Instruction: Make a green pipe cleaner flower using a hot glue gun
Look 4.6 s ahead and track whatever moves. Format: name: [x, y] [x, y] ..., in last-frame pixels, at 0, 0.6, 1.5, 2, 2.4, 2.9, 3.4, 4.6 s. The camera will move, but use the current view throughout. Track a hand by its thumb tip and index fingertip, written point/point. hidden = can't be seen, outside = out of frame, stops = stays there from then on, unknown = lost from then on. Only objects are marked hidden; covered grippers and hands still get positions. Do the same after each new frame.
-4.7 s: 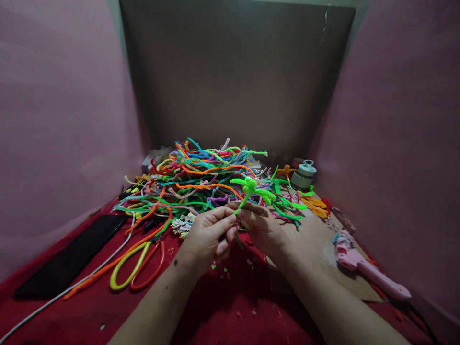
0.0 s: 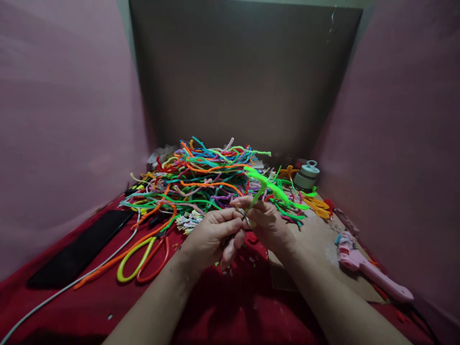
left hand: [243, 219]/[247, 227] [245, 218]/[248, 221] [242, 219]/[245, 229] [241, 214]/[241, 218] [243, 218]/[245, 224] [244, 215]/[247, 221] [247, 217]/[251, 212] [241, 209]/[241, 214]
right hand: [247, 212]/[242, 204] [246, 210]/[245, 205] [246, 215]/[244, 208] [244, 208]/[241, 203] [245, 211]/[240, 205] [245, 209]/[241, 208] [242, 209]/[239, 213] [247, 203]/[240, 203]

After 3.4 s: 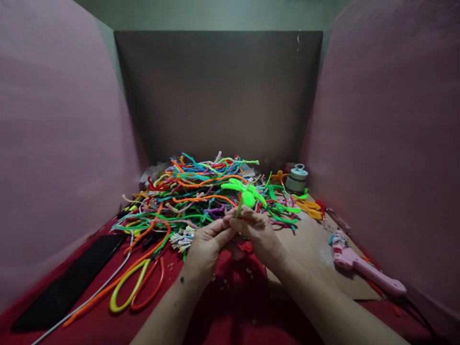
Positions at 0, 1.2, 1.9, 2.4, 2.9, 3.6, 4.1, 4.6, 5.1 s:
green pipe cleaner flower: [245, 193] [255, 190] [255, 190] [247, 189] [257, 190] [253, 189] [249, 188] [254, 188] [255, 189]
left hand: [238, 228]/[243, 223] [232, 221]/[234, 225] [235, 231]/[240, 239] [233, 227]/[234, 230] [231, 228]/[236, 236] [230, 225]/[237, 233] [235, 228]/[233, 233] [232, 227]/[235, 234] [225, 217]/[239, 229]
right hand: [232, 221]/[230, 226] [238, 214]/[231, 215] [235, 219]/[229, 221] [236, 216]/[225, 218] [238, 222]/[230, 221] [235, 218]/[230, 220] [233, 217]/[231, 220] [237, 219]/[229, 217] [237, 216]/[233, 218]

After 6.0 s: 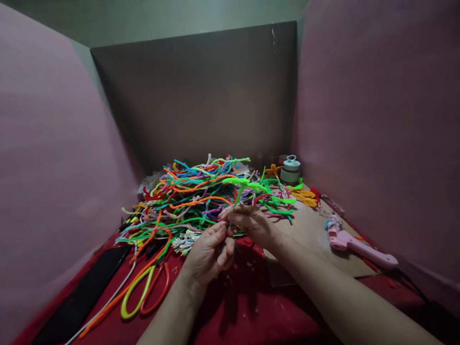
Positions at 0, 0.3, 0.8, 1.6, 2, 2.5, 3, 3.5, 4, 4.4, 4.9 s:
green pipe cleaner flower: [244, 185] [243, 184] [241, 183] [227, 210] [227, 212] [226, 216] [240, 198] [247, 184] [248, 181] [241, 187] [236, 194]
right hand: [230, 217]/[224, 218] [230, 218]/[223, 218] [230, 217]/[226, 222] [224, 227]/[223, 238] [227, 224]/[225, 238] [228, 223]/[226, 231] [230, 217]/[230, 226] [233, 210]/[234, 216] [235, 209]/[233, 212] [230, 218]/[230, 220] [227, 221]/[230, 229]

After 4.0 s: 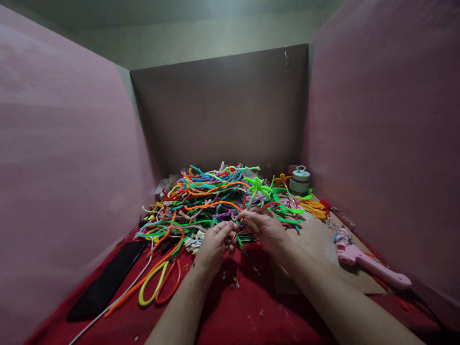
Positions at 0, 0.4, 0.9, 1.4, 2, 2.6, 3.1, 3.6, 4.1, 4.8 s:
green pipe cleaner flower: [257, 189] [251, 194] [245, 200] [244, 202] [236, 214] [233, 219] [230, 219] [227, 220] [265, 188] [266, 189]
left hand: [234, 222]/[237, 229] [242, 230]/[241, 233] [241, 231]/[242, 235] [232, 226]/[228, 219] [241, 220]/[240, 219] [242, 227]/[239, 213] [243, 225]/[241, 213] [239, 221]/[237, 218] [244, 217]/[242, 216] [250, 218]/[248, 224]
right hand: [244, 214]/[242, 217] [239, 222]/[238, 225] [236, 225]/[239, 233] [235, 223]/[238, 230] [232, 231]/[228, 238] [229, 235]/[225, 243] [228, 236]/[225, 246] [228, 239]/[226, 247] [246, 211]/[247, 214] [250, 209]/[250, 214]

